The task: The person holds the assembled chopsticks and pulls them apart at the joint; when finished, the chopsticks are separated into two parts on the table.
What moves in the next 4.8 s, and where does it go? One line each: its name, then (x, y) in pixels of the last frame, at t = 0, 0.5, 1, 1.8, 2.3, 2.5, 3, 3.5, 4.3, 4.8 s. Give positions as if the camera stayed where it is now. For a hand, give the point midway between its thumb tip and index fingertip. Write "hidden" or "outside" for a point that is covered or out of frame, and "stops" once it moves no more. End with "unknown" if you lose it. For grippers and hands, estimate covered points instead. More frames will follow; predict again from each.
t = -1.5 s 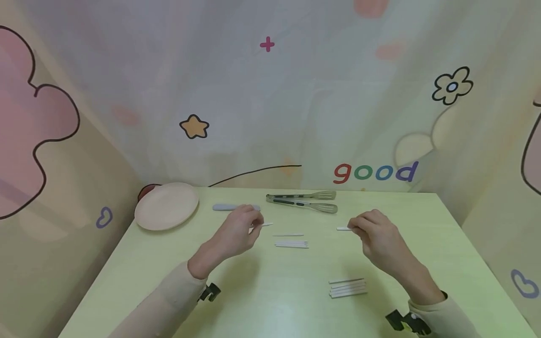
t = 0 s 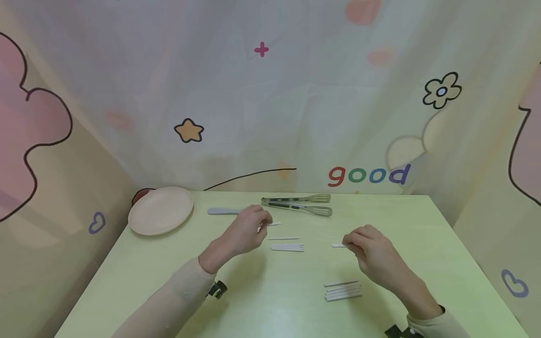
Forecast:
thin white chopstick tip half: (271, 224) (277, 225) (281, 226) (284, 229) (287, 230) (287, 231) (289, 235) (289, 239) stops
white chopstick handle half: (341, 246) (342, 252) (341, 258) (339, 270) (340, 276) (339, 279) (338, 283) (338, 286) stops
left hand: (272, 222) (276, 222) (280, 223) (284, 225) (287, 226) (288, 228) (290, 230) (289, 232) stops
right hand: (344, 240) (344, 246) (343, 252) (341, 262) (341, 267) (341, 269) (341, 274) (341, 276) stops

